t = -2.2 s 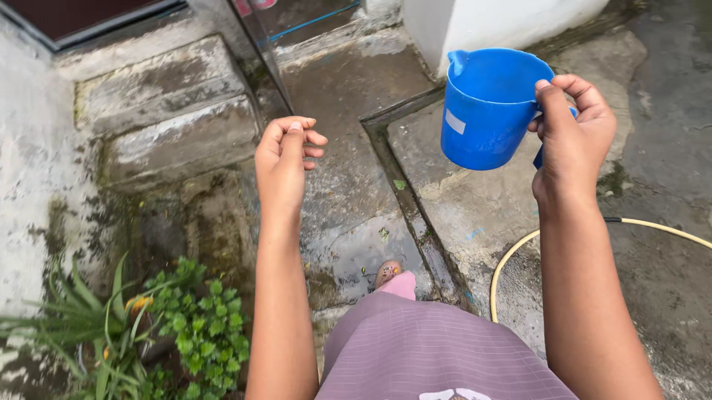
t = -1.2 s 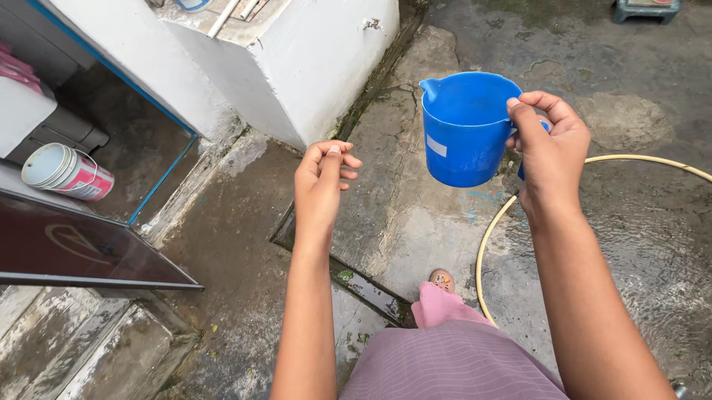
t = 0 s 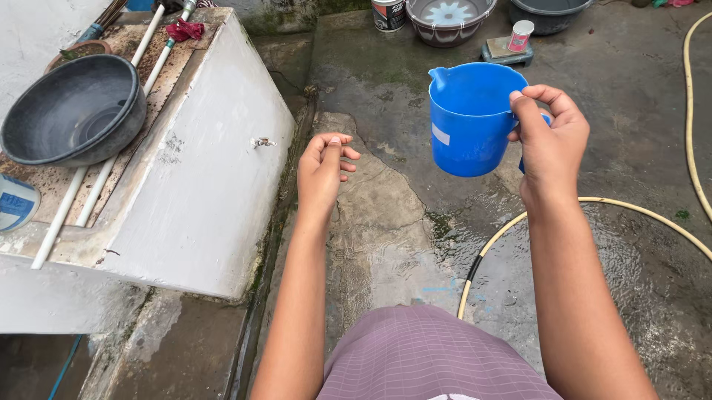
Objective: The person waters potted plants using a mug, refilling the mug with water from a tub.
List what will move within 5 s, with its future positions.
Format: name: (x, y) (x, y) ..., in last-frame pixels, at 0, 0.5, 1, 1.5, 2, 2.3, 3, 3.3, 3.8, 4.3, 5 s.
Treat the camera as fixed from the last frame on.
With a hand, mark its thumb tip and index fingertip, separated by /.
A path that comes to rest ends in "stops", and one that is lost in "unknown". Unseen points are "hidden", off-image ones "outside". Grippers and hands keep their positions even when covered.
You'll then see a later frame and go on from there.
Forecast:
blue plastic mug: (475, 118) (498, 66) outside outside outside outside outside outside outside outside outside
left hand: (335, 139)/(348, 139) (360, 84)/(379, 95) (414, 21)/(429, 32) outside outside outside outside outside outside outside outside
right hand: (512, 95)/(521, 92) (530, 47)/(539, 47) outside outside outside outside outside outside outside outside outside

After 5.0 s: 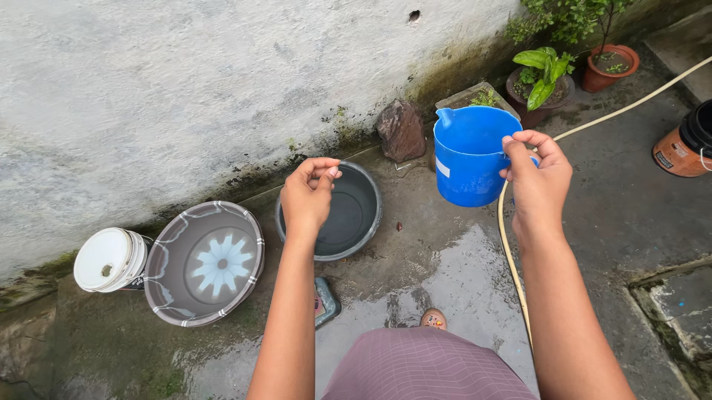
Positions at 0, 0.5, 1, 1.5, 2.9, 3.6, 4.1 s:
blue plastic mug: (474, 154) (458, 112) (387, 61) (337, 55) (340, 179) (352, 196) (335, 184)
left hand: (333, 172)/(335, 165) (336, 142)/(337, 137) (288, 97)/(288, 97) (261, 97)/(272, 104) (318, 179)/(324, 184) (323, 198)/(329, 201) (312, 191)/(318, 195)
right hand: (506, 141)/(512, 138) (484, 90)/(489, 89) (402, 38)/(406, 35) (347, 36)/(350, 36) (345, 179)/(349, 168) (352, 195)/(357, 186) (342, 180)/(346, 174)

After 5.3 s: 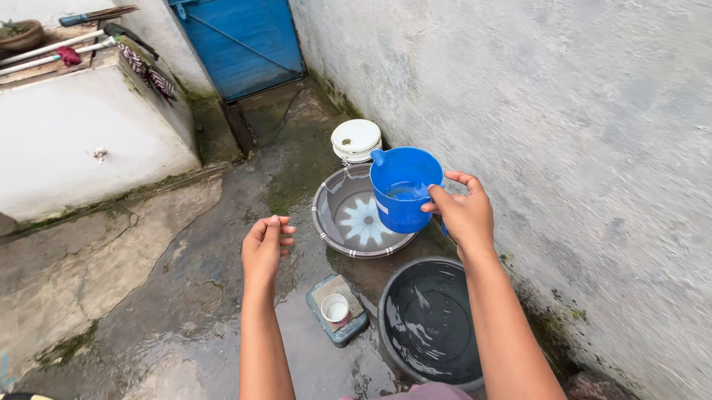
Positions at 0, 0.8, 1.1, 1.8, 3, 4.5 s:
blue plastic mug: (405, 189) (81, 251) (42, 263) outside outside outside
left hand: (274, 219)/(287, 222) outside outside outside outside outside
right hand: (433, 188)/(447, 175) (104, 238)/(121, 222) (58, 242)/(75, 225) outside outside outside

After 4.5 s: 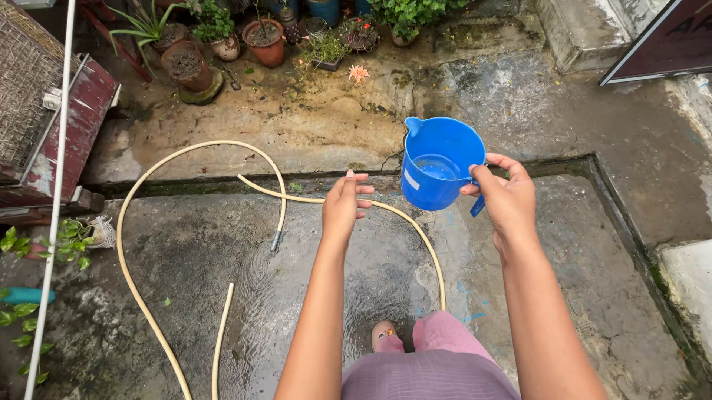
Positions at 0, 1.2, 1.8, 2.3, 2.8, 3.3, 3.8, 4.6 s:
blue plastic mug: (441, 162) outside outside outside outside outside outside outside
left hand: (351, 173)/(366, 177) (322, 15)/(326, 18) outside outside outside outside outside outside
right hand: (475, 166)/(486, 156) outside outside outside outside outside outside outside

